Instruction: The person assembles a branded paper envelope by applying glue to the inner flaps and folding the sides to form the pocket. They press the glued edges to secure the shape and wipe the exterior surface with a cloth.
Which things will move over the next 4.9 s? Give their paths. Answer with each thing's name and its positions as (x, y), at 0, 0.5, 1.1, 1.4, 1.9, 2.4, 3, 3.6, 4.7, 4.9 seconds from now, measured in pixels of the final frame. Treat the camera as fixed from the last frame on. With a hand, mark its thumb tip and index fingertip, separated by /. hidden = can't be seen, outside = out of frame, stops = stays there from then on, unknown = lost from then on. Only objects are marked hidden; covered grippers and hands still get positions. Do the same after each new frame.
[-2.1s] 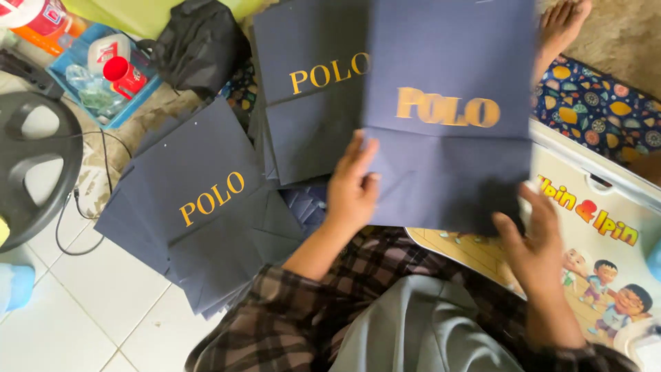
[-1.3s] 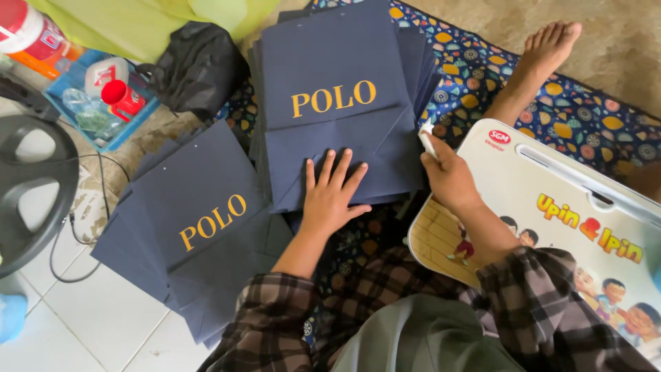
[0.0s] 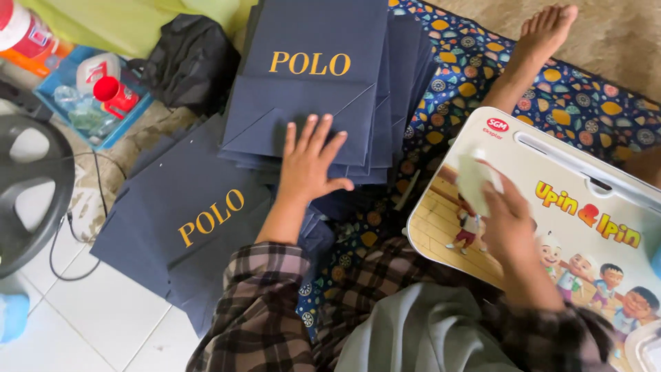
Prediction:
navy POLO paper bag: (308, 70) (329, 75) stops
crumpled white cloth: (475, 181) (538, 216) (641, 274) stops
navy POLO paper bag: hidden hidden outside outside outside outside (543, 174) (564, 187) (641, 246) (620, 232)
left hand: (355, 191)/(345, 132) (492, 285)/(505, 243) outside/(653, 356) outside outside (623, 285)/(629, 259) (437, 205)/(437, 173) (456, 218)/(460, 215) (530, 234)/(532, 227) (513, 221)/(514, 217)
right hand: (479, 182)/(489, 168) (515, 294)/(535, 257) outside outside outside outside (585, 294)/(594, 279) (627, 297)/(633, 282) outside outside

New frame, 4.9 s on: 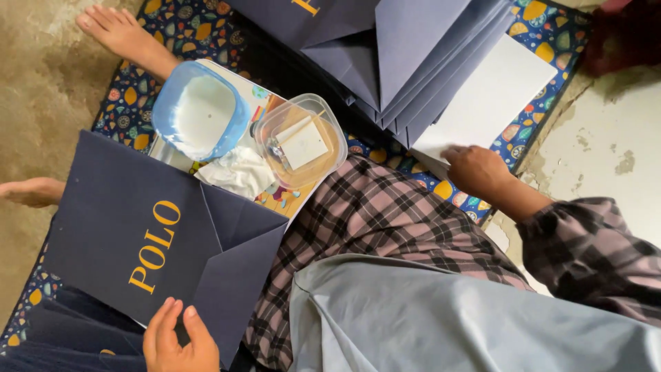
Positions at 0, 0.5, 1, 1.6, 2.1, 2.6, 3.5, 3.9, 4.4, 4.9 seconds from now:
navy POLO paper bag: (165, 248) (159, 265) (129, 280) (126, 290) (155, 268) (141, 263) (118, 304) (162, 255) (140, 277) (149, 260)
rectangular cardboard insert: (487, 101) (431, 179) (317, 90) (269, 97) (308, 81) (287, 153) (247, 226) (241, 230) (231, 247) (242, 237)
left hand: (183, 307)/(179, 305) (186, 323)/(183, 318) (197, 318)/(189, 315) (213, 316)/(174, 327) (273, 314)/(186, 284) (243, 293)/(173, 284) (191, 349)/(139, 324) (253, 291)/(202, 275) (253, 294)/(207, 274) (257, 292)/(214, 275)
right hand: (453, 168)/(444, 155) (447, 184)/(424, 185) (400, 71)/(384, 44) (329, 98)/(329, 108) (378, 86)/(379, 68) (309, 145)/(283, 123) (260, 226)/(236, 195) (274, 227)/(279, 235) (245, 280)/(231, 281) (256, 212)/(265, 197)

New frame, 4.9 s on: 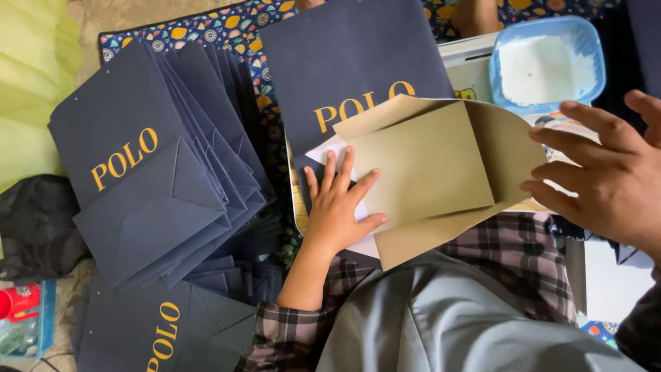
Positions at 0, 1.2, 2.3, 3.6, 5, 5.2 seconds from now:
navy POLO paper bag: (370, 114) (364, 123) (363, 129) (369, 132) (378, 116) (380, 116)
rectangular cardboard insert: (415, 170) (384, 178) (386, 179) (391, 176) (393, 183) (395, 184)
left hand: (386, 219)/(378, 173) (276, 213)/(259, 168) (278, 222)/(273, 174) (322, 206)/(303, 164) (323, 198)/(308, 158) (322, 198)/(308, 159)
right hand: (522, 177)/(540, 175) (397, 209)/(383, 184) (390, 227)/(355, 193) (383, 227)/(353, 190) (582, 178)/(580, 165) (589, 167)/(586, 169)

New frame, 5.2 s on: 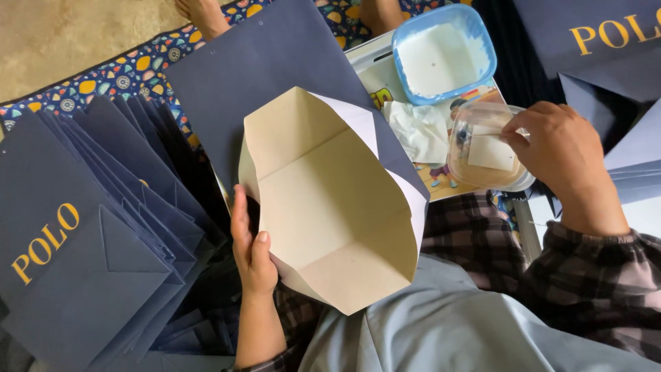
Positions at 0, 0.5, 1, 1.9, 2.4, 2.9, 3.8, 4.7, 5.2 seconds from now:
navy POLO paper bag: (299, 134) (297, 136) (295, 136) (281, 147) (279, 156) (274, 161) (280, 158) (295, 150) (291, 148)
rectangular cardboard insert: (333, 198) (329, 198) (329, 196) (325, 199) (321, 199) (321, 200) (323, 202) (345, 186) (340, 190)
thin glue applicator stick: (487, 134) (449, 58) (449, 58) (395, 135) (279, 202) (303, 247) (288, 200) (332, 175) (327, 178)
left hand: (261, 233)/(237, 195) (260, 233)/(236, 196) (261, 235)/(235, 197) (254, 237)/(233, 201) (262, 231)/(236, 195) (262, 234)/(235, 197) (265, 230)/(238, 194) (293, 212)/(278, 185) (298, 211)/(276, 183)
right hand: (509, 136)/(508, 137) (475, 41)/(476, 52) (488, 48)/(480, 47) (416, 125)/(418, 130) (285, 189)/(294, 193) (316, 236)/(326, 249) (290, 192)/(305, 185) (348, 171)/(361, 181) (340, 151)/(355, 165)

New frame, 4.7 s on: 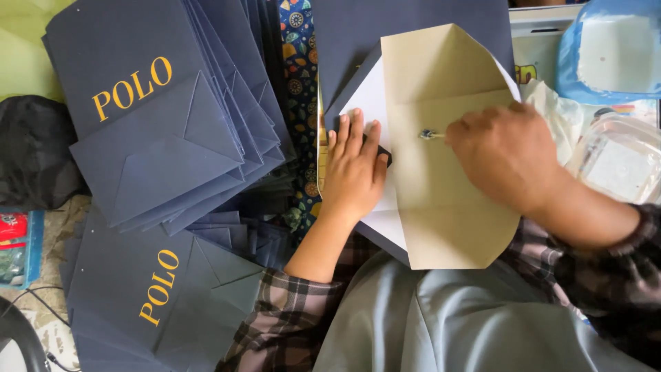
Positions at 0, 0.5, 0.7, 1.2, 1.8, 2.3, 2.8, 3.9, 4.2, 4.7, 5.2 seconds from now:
thin glue applicator stick: (436, 134) (427, 135) (427, 124) (432, 129) (477, 150) (636, 46) (643, 35) (488, 123) (499, 174) (498, 154) (496, 117)
right hand: (464, 134)/(474, 150) (463, 111)/(474, 131) (465, 122)/(471, 139) (473, 111)/(482, 135) (513, 145)/(512, 141) outside outside (532, 131)/(523, 141) (551, 167)/(540, 181) (543, 166)/(535, 179) (552, 132)/(537, 143)

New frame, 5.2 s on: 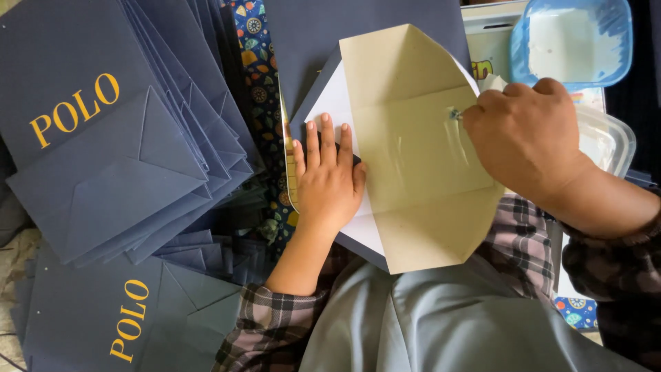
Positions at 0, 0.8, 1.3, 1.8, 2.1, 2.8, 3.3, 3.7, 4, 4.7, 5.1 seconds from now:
navy POLO paper bag: (372, 93) (372, 92) (372, 88) (383, 85) (375, 89) (378, 86) (380, 88) stops
rectangular cardboard insert: (413, 152) (415, 148) (419, 152) (420, 149) (391, 150) (394, 147) (394, 151) stops
thin glue applicator stick: (459, 115) (555, 123) (576, 145) (597, 147) stops
left hand: (361, 165)/(346, 126) (361, 166)/(347, 125) (362, 164)/(347, 124) (368, 166)/(351, 123) (369, 166)/(349, 122) (369, 164)/(348, 122) (369, 166)/(348, 121) (370, 166)/(353, 123) (369, 166)/(352, 122) (370, 168)/(350, 122) (386, 178)/(355, 122)
right hand: (512, 126)/(499, 137) (595, 113)/(598, 112) (614, 145)/(618, 142) (491, 147)/(478, 95) (433, 158)/(438, 103) (415, 174)/(429, 100) (412, 176)/(420, 105) (409, 178)/(416, 104) (411, 173)/(419, 101) (409, 169)/(422, 99) (409, 176)/(418, 101)

